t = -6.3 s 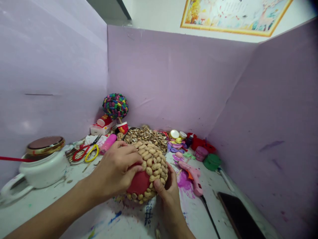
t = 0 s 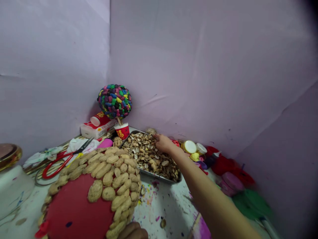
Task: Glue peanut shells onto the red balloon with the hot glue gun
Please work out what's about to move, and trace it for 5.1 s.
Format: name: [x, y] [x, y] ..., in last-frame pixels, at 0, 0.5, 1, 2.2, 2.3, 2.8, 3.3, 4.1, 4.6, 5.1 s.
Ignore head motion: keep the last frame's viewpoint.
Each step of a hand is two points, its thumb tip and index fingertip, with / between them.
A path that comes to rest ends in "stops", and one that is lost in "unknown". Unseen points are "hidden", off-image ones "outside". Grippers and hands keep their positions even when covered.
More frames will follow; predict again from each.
pink hot glue gun: [223, 230] [223, 230] [223, 230] [223, 230] [223, 230] [223, 228] [222, 210] outside outside outside
small peanut shell piece: hidden hidden [157, 149] outside outside outside outside outside outside outside
right hand: [153, 140]/[153, 136] [141, 150]/[142, 145] [155, 148]/[154, 151] outside outside outside [231, 227]/[228, 222] outside outside outside

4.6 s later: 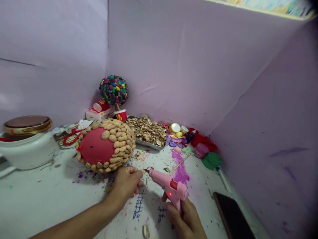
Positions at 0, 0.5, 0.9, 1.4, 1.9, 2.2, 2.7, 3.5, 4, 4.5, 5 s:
left hand: [140, 172]/[140, 180] [142, 172]/[142, 181] [142, 173]/[142, 181] [142, 171]/[142, 180] [141, 173]/[142, 180] [141, 174]/[141, 179] [141, 173]/[141, 179] [141, 172]/[140, 179] [144, 169]/[145, 176] [146, 163]/[144, 174] [147, 167]/[145, 177]
right hand: [168, 202]/[163, 197] [167, 202]/[163, 196] [167, 202]/[163, 199] [167, 201]/[164, 198] [168, 200]/[164, 200] [168, 200]/[165, 201] [169, 199]/[164, 194] [168, 200]/[163, 192] [169, 201]/[164, 194] [172, 202]/[166, 197] [172, 204]/[169, 201]

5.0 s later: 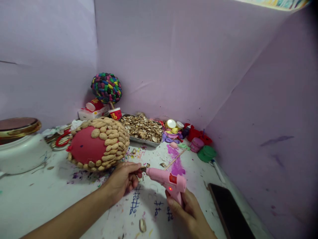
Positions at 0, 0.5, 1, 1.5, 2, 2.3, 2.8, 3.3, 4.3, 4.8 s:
pink hot glue gun: [170, 181] [172, 180] [171, 180] [173, 180] [172, 180] [172, 180] [172, 179] [172, 178] [184, 158] [183, 162]
small peanut shell piece: [143, 169] [144, 168] [143, 169] [142, 166] [142, 165] [142, 165] [142, 166] [143, 166] [146, 176] [46, 109]
left hand: [142, 163]/[141, 173] [143, 165]/[141, 174] [142, 170]/[142, 169] [143, 168]/[139, 167] [143, 168]/[139, 166] [142, 168]/[139, 166] [142, 167]/[139, 167] [143, 168]/[138, 169] [142, 176]/[140, 179] [47, 114]/[47, 119]
right hand: [167, 198]/[164, 195] [169, 197]/[167, 195] [168, 197]/[168, 197] [170, 196]/[170, 198] [169, 197]/[170, 200] [170, 197]/[171, 200] [169, 196]/[168, 196] [169, 195]/[168, 194] [183, 166]/[185, 169] [134, 144]/[140, 139]

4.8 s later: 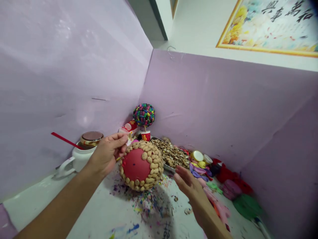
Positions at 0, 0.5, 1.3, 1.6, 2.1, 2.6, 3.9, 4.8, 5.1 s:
red balloon covered with peanut shells: [142, 165] [142, 168] [165, 186] [165, 186] [164, 186] [165, 186] [167, 186] [168, 186] [169, 185]
small peanut shell piece: [129, 135] [126, 144] [161, 170] [163, 179] [164, 180] [164, 181] [167, 180] [170, 180] [170, 178]
left hand: [130, 139]/[127, 141] [128, 144]/[125, 145] [159, 172]/[160, 171] [161, 182]/[164, 181] [160, 181]/[162, 183] [159, 181]/[158, 186] [159, 177]/[166, 178] [161, 179]/[169, 177] [159, 177]/[167, 175]
right hand: [175, 172]/[175, 168] [166, 160]/[161, 155] [187, 196]/[188, 172] [186, 196]/[188, 173] [185, 196]/[187, 172] [184, 197]/[187, 172] [187, 195]/[187, 174] stops

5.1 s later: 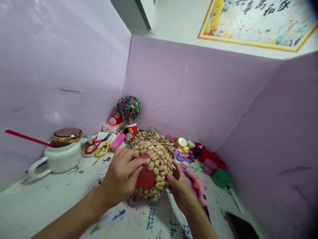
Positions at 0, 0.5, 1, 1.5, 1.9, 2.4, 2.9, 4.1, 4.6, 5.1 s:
red balloon covered with peanut shells: [150, 169] [131, 153] [120, 153] stops
small peanut shell piece: [148, 161] [133, 141] [122, 143] stops
peanut shell half: hidden hidden hidden outside outside outside outside hidden hidden [158, 213]
left hand: [139, 163]/[146, 160] [149, 209]/[159, 210] [143, 193]/[151, 192] [144, 199]/[150, 200] [143, 184]/[148, 184] [144, 190]/[151, 189] [144, 194]/[151, 192] [149, 201]/[153, 205] unknown
right hand: [168, 174]/[170, 157] [149, 155]/[150, 148] [139, 152]/[141, 146] [175, 176]/[178, 170] [176, 190]/[178, 181] [194, 187]/[198, 181] [194, 189]/[198, 184] unknown

